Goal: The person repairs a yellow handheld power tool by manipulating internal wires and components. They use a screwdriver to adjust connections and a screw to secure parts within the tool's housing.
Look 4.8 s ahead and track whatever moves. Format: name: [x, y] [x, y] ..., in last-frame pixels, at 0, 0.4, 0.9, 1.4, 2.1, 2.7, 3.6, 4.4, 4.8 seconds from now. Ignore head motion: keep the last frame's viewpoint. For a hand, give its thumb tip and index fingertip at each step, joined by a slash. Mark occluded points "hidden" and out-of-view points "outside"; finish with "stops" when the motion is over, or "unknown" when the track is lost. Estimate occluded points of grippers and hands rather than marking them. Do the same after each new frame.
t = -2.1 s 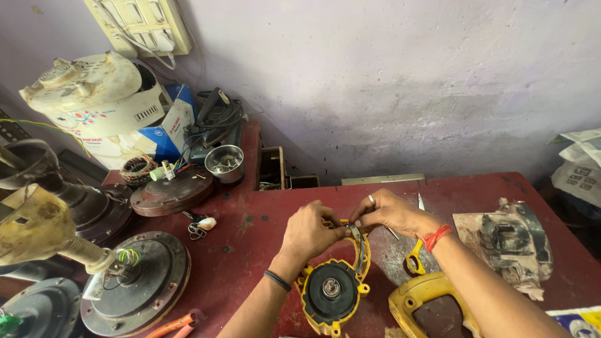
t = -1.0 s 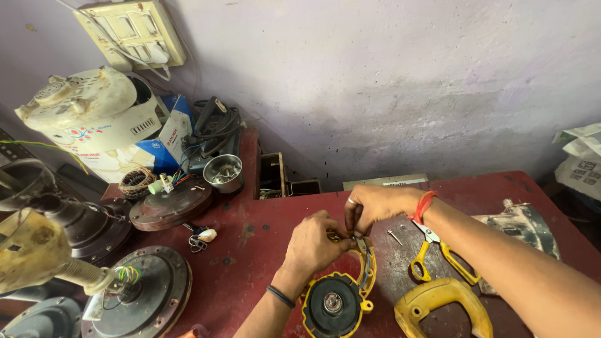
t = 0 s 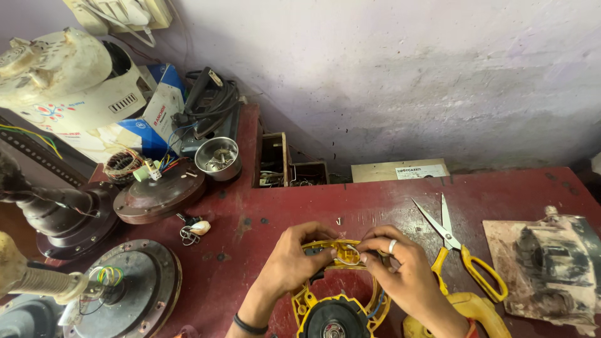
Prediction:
black trigger switch with wires: [316, 264] [318, 264] [323, 250] [326, 253] [326, 253] [327, 253] [329, 256] hidden hidden
left hand: [336, 250]/[337, 234] [336, 255]/[333, 243] [345, 257]/[337, 246] [350, 265]/[339, 252] [348, 262]/[342, 254] [348, 260]/[344, 248] [346, 262]/[338, 252] [356, 253]/[337, 251] [359, 255]/[338, 252]
right hand: [363, 257]/[359, 251] [357, 265]/[360, 251] [358, 266]/[360, 255] [368, 271]/[361, 255] [368, 269]/[361, 258] [369, 266]/[358, 248] [374, 264]/[362, 247] [372, 262]/[367, 251] [375, 253]/[372, 252]

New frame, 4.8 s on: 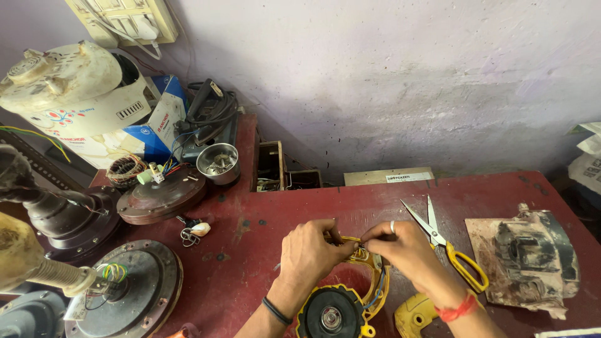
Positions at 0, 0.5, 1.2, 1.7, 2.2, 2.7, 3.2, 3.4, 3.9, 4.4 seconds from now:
left hand: [355, 246]/[336, 244] [353, 247]/[336, 243] [361, 250]/[336, 246] [365, 253]/[332, 249] [361, 255]/[333, 247] [359, 237]/[334, 245] [344, 227]/[337, 233] [343, 228]/[335, 235] [344, 238]/[337, 235] [349, 245]/[348, 234]

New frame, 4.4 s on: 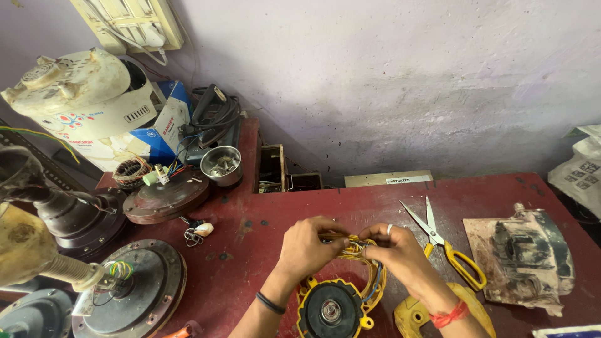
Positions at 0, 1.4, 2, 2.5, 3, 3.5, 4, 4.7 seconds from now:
black trigger switch with wires: hidden hidden [333, 247] [319, 244] [322, 242] [322, 243] hidden hidden
left hand: [347, 242]/[347, 232] [360, 258]/[359, 248] [344, 247]/[340, 238] [338, 248]/[323, 241] [341, 250]/[322, 241] [343, 247]/[326, 239] [350, 249]/[347, 236] [356, 256]/[363, 248]
right hand: [366, 251]/[360, 241] [374, 240]/[372, 242] [373, 239]/[369, 240] [356, 249]/[351, 237] [360, 247]/[354, 236] [351, 236]/[351, 231] [372, 238]/[367, 241] [375, 243]/[371, 241]

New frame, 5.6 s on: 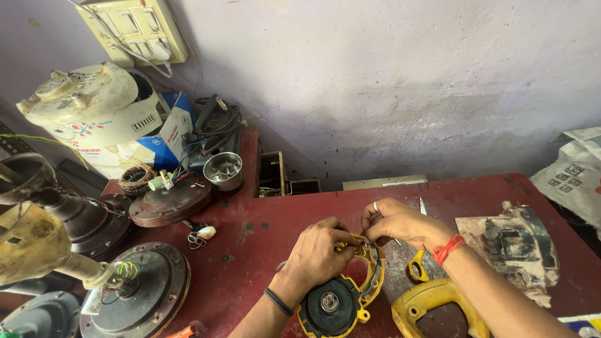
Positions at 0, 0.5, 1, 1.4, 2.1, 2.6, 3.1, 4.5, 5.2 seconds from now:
yellow-handled screwdriver: hidden hidden hidden [432, 308] [368, 191] [376, 195] [370, 197] [358, 195] [353, 195]
left hand: [354, 252]/[358, 243] [309, 220]/[311, 214] [298, 252]/[299, 242] [300, 225]/[304, 215] [316, 238]/[330, 227] [320, 245]/[332, 240] [313, 242]/[328, 241] [306, 240]/[318, 220] [306, 239]/[320, 222]
right hand: [368, 239]/[366, 232] [408, 230]/[404, 224] outside [439, 322]/[426, 301] [374, 178]/[386, 162] [380, 181]/[398, 168] [370, 186]/[387, 175] [358, 181]/[369, 169] [350, 183]/[362, 166]

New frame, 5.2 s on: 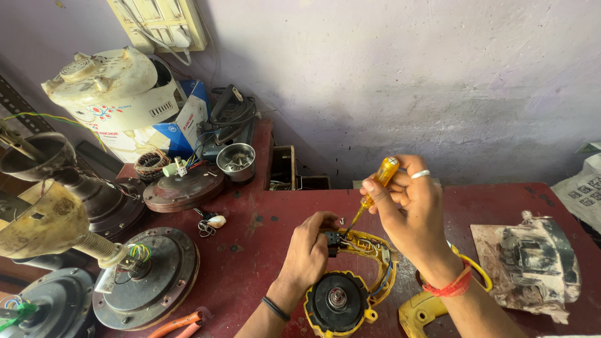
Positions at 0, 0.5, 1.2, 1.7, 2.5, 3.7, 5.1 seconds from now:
open yellow power tool body with black motor plate: [344, 280] [343, 279] [343, 281] [342, 281] [332, 283] [309, 286] [349, 282]
yellow-handled screwdriver: [372, 194] [363, 191] [377, 248] [360, 254] [391, 243] [383, 270] [374, 194]
black trigger switch with wires: [332, 241] [333, 241] [334, 242] [335, 244] [324, 244] [304, 246] [350, 243]
left hand: [319, 236]/[335, 220] [320, 236]/[335, 220] [320, 239]/[334, 210] [319, 240]/[331, 209] [314, 219]/[322, 239] [299, 222]/[306, 239] [358, 223]/[363, 219]
right hand: [371, 182]/[384, 166] [359, 180]/[372, 152] [364, 256]/[363, 241] [362, 268]/[355, 239] [375, 251]/[371, 251] [372, 273]/[362, 275] [388, 148]/[381, 169]

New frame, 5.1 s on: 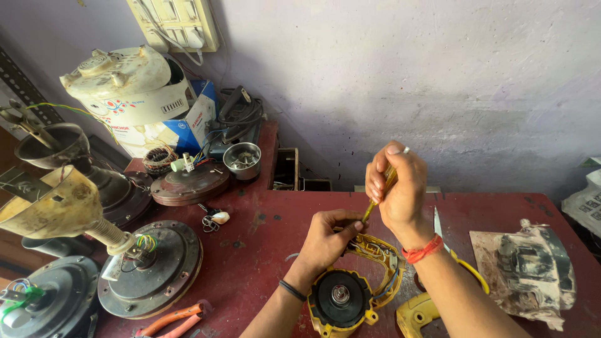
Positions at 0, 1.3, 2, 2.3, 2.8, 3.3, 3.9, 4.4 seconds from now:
yellow-handled screwdriver: [377, 195] [376, 198] [372, 197] [364, 197] [365, 202] [372, 203] [376, 205] [376, 198]
left hand: [360, 224]/[365, 221] [365, 226]/[370, 226] [340, 221]/[352, 220] [332, 223]/[338, 227] [337, 219]/[348, 224] [340, 220]/[350, 224] [344, 222]/[356, 226] [345, 222]/[356, 227]
right hand: [392, 151]/[385, 171] [381, 154]/[387, 177] [380, 152]/[381, 172] [375, 153]/[378, 174] [368, 157]/[375, 180] [378, 155]/[386, 179] [383, 159]/[389, 181] [389, 144]/[389, 167]

